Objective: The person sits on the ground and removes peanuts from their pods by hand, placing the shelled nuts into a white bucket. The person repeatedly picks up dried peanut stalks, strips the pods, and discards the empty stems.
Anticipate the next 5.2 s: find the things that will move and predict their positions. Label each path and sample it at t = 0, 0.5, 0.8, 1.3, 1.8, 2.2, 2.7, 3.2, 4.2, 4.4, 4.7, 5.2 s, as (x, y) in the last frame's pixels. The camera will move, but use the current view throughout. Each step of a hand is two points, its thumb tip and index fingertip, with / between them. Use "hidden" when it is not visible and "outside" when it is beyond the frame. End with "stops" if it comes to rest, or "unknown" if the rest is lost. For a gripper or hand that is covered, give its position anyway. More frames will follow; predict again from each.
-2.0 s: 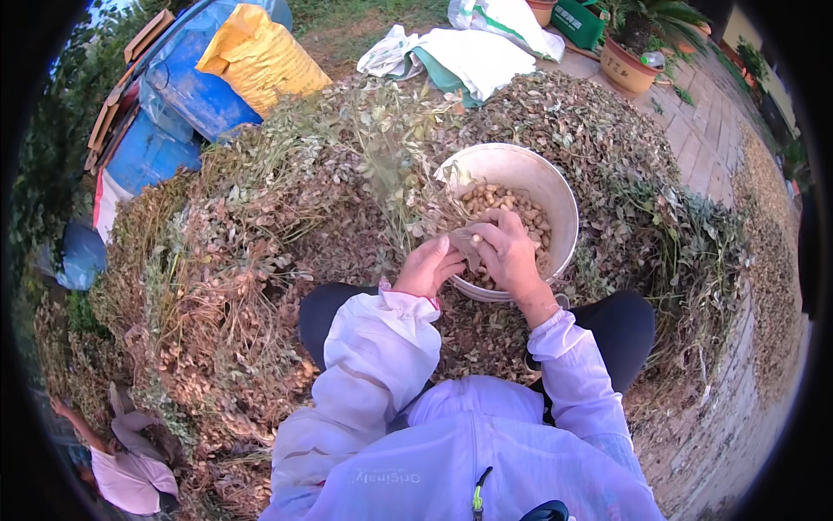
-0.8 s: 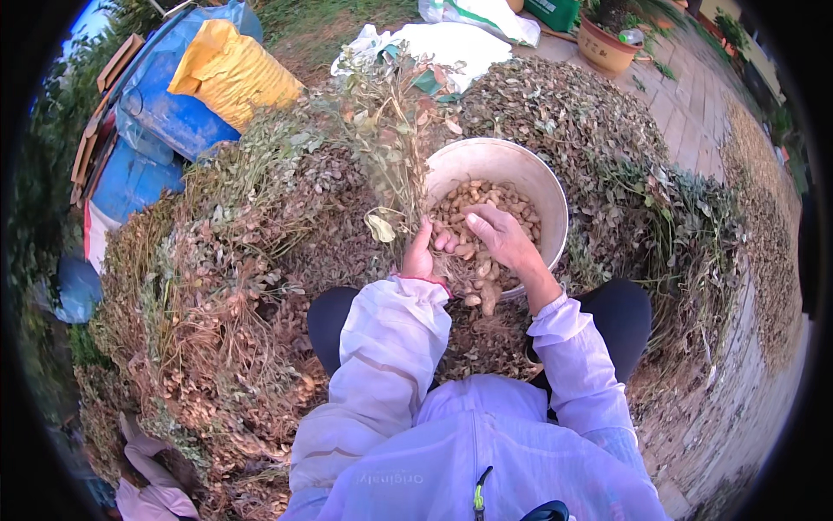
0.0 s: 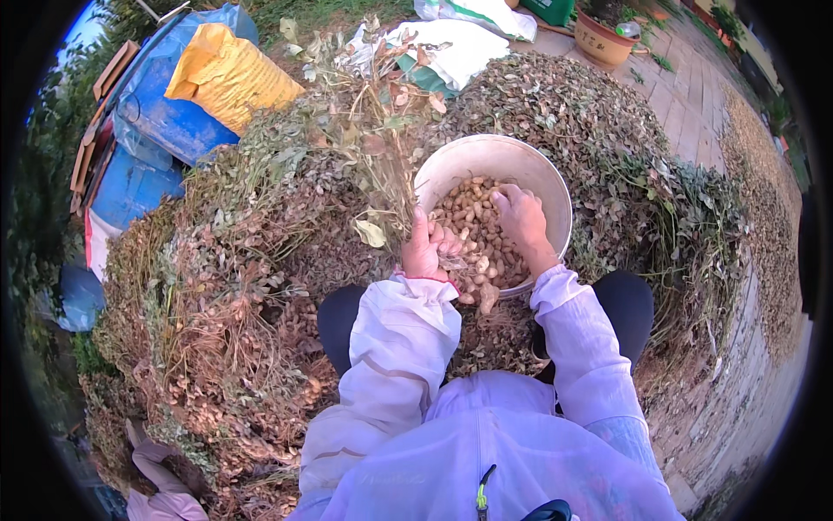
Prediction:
leafy dried peanut stalk bunch: (393, 169) (396, 164) (384, 167) (401, 162) (386, 162) (399, 169) (412, 167) (409, 169) (405, 175) (398, 174) (391, 166) (364, 146)
left hand: (409, 208)/(425, 241) (406, 203)/(422, 241) (398, 202)/(415, 233) (418, 206)/(428, 233) (407, 217)/(421, 250) (408, 219)/(424, 251) (416, 215)/(435, 239) (412, 211)/(433, 207) (408, 197)/(425, 208) (394, 201)/(415, 215) (395, 194)/(421, 213) (376, 165)/(403, 186)
right hand: (498, 195)/(506, 195) (478, 200)/(484, 212) (481, 206)/(477, 220) (459, 242)/(468, 251) (499, 176)/(500, 186) (452, 199)/(448, 213) (479, 187)/(488, 198) (468, 204)/(468, 214) (473, 247)/(476, 247) (469, 239)/(461, 252) (467, 221)/(474, 226) (458, 186)/(458, 195)

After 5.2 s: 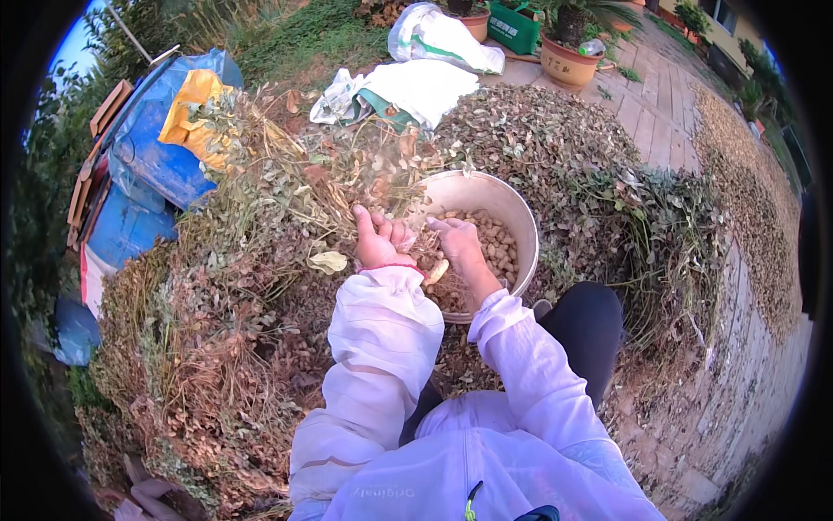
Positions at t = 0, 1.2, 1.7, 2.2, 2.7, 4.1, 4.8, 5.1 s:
leafy dried peanut stalk bunch: (341, 189) (302, 215) (298, 201) (388, 165) (421, 158) (665, 238) (665, 238) hidden
small folding stool: hidden hidden hidden hidden hidden hidden (478, 413) (485, 440)
left hand: (353, 205)/(378, 223) (329, 222)/(354, 219) (321, 197)/(342, 204) (393, 235)/(396, 239) (387, 233)/(378, 219) (353, 296)/(355, 301) (330, 279)/(337, 287) (321, 277)/(317, 296)
right hand: (430, 220)/(432, 229) (449, 272)/(462, 248) (450, 293)/(454, 291) (408, 228)/(413, 216) (409, 213)/(399, 200) (714, 258)/(720, 245) (505, 434)/(505, 431) (507, 447)/(506, 446)

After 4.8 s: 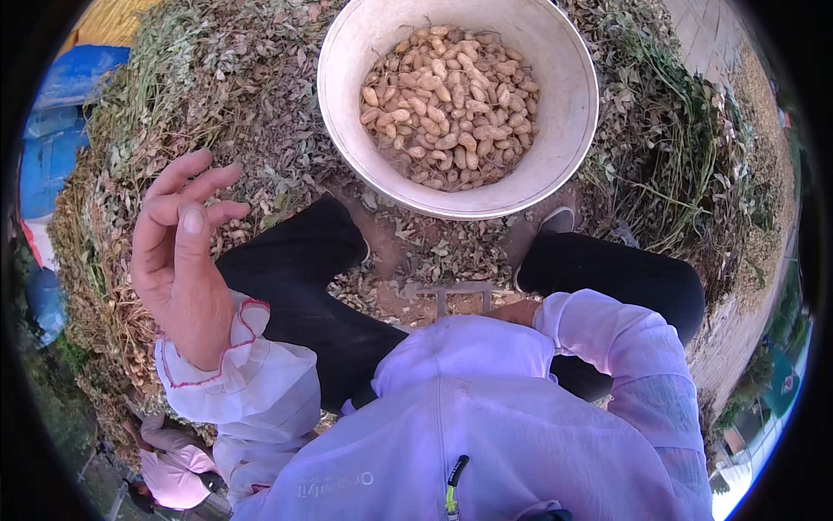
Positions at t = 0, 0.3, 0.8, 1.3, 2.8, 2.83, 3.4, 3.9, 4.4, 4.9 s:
white plastic bucket: (458, 94) (458, 94) (458, 94) (458, 94) (464, 130) (464, 130) (467, 132) (470, 131) (462, 134) (462, 134)
small folding stool: (452, 294) (457, 327) (405, 321) (357, 340) hidden hidden hidden hidden hidden hidden
thin green peanut stalk bunch: hidden hidden hidden hidden (168, 273) (166, 271) (160, 252) (157, 188) (129, 62) (331, 91)
left hand: (185, 201)/(207, 205) (162, 210)/(181, 229) (179, 215)/(191, 223) (178, 235)/(176, 222) (205, 294)/(194, 282) (200, 294)/(188, 280) (175, 250)/(158, 227) (144, 176)/(137, 157) unknown
right hand: (481, 328)/(481, 320) (483, 346)/(482, 341) (418, 367)/(415, 363) (392, 258)/(375, 229) (449, 257)/(449, 249) (448, 257)/(448, 249) (454, 259)/(450, 252) (447, 260)/(449, 252) (450, 159)/(470, 121) (444, 187)/(459, 147)

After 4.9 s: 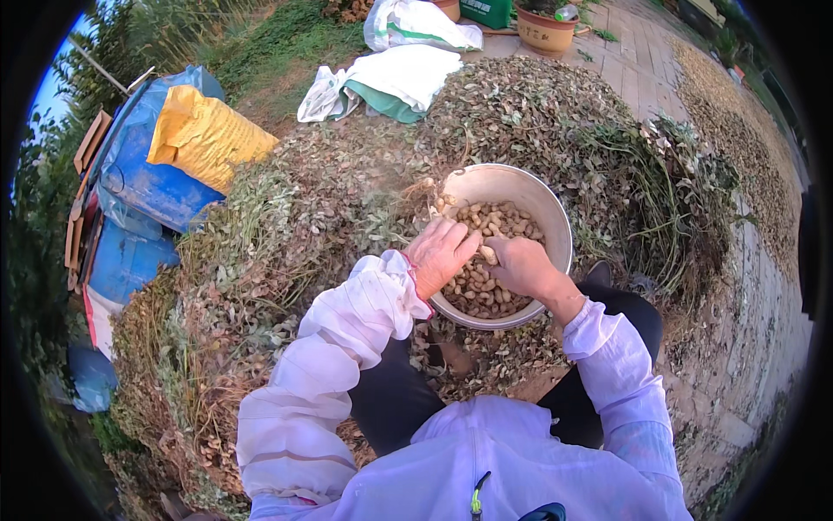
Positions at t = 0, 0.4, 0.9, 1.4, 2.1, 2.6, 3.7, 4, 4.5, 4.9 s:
thin green peanut stalk bunch: (423, 224) (425, 250) (420, 254) (410, 262) (408, 253) (427, 260) (407, 242) (405, 243) (399, 236) (371, 245)
left hand: (460, 254)/(476, 237) (445, 251)/(470, 253) (414, 230)/(436, 240) (387, 222)/(412, 232) (393, 223)/(419, 240) (441, 266)/(460, 296) (430, 254)/(433, 258) (428, 252)/(432, 255) (418, 237)/(427, 254) (388, 234)/(400, 257)
right hand: (489, 270)/(492, 246) (493, 288)/(501, 274) (460, 308)/(471, 277) (461, 280)/(456, 290) (491, 227)/(494, 230) (473, 211)/(462, 214) (474, 269)/(461, 275) (466, 276)/(459, 288) (474, 250)/(477, 265) (493, 238)/(496, 237)

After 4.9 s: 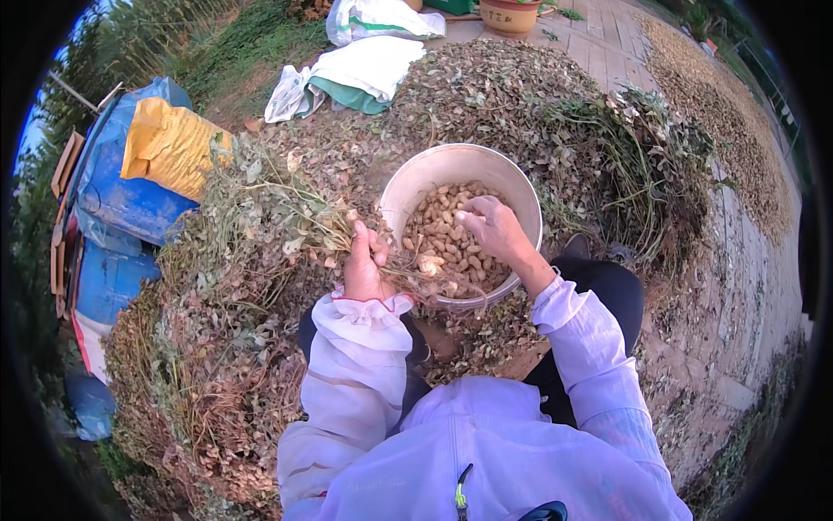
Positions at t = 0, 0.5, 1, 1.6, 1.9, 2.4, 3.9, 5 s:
thin green peanut stalk bunch: (338, 234) (345, 233) (344, 236) (345, 236) (342, 240) (342, 242) (307, 227) (610, 109)
left hand: (355, 222)/(369, 244) (369, 221)/(379, 238) (366, 226)/(381, 247) (364, 227)/(380, 239) (365, 227)/(380, 238) (366, 231)/(385, 246) (308, 220)/(325, 246) (464, 190)/(455, 154)
right hand: (461, 216)/(464, 216) (430, 252)/(428, 259) (461, 221)/(475, 219) (477, 219)/(481, 221) (439, 270)/(422, 232) (449, 260)/(447, 248) (429, 299)/(423, 279) (618, 183)/(609, 150)

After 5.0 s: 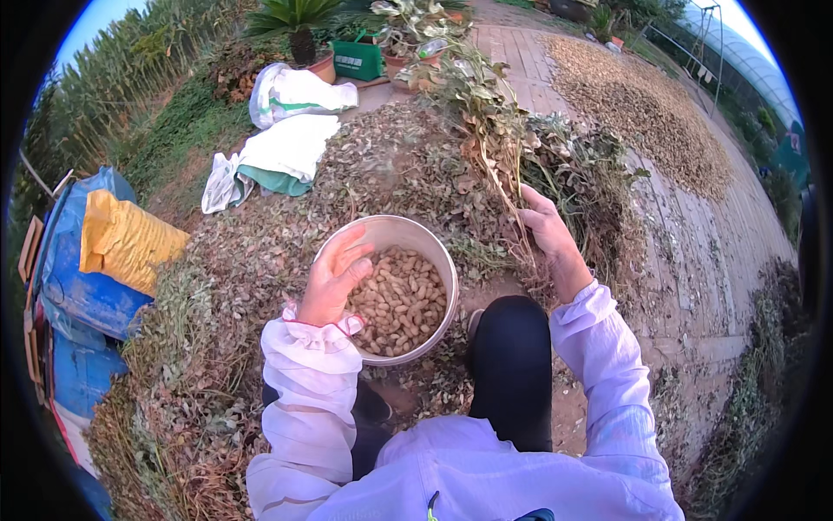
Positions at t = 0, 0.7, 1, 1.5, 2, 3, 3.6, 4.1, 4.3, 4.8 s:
thin green peanut stalk bunch: (497, 150) (511, 193) stops
brown pod-laden peanut stalk bunch: hidden hidden (262, 458) (250, 444) (146, 318) (312, 283) (319, 307) (320, 306) (317, 303) (313, 306)
left hand: (367, 262)/(359, 231) (244, 402)/(237, 394) (319, 473)/(287, 450) (274, 449)/(260, 441) (152, 318)/(143, 314) (357, 314)/(346, 313) (354, 298)/(357, 282) (343, 291)/(350, 277) (340, 292)/(352, 277) (341, 291)/(348, 283)
right hand: (514, 217)/(501, 189) (564, 283)/(567, 278) (541, 242)/(537, 235) (438, 296)/(426, 278) (433, 301)/(423, 285) (386, 297)/(376, 271) (385, 317)/(386, 294) (393, 329)/(398, 310) (394, 324)/(395, 306) (383, 309)/(390, 302)

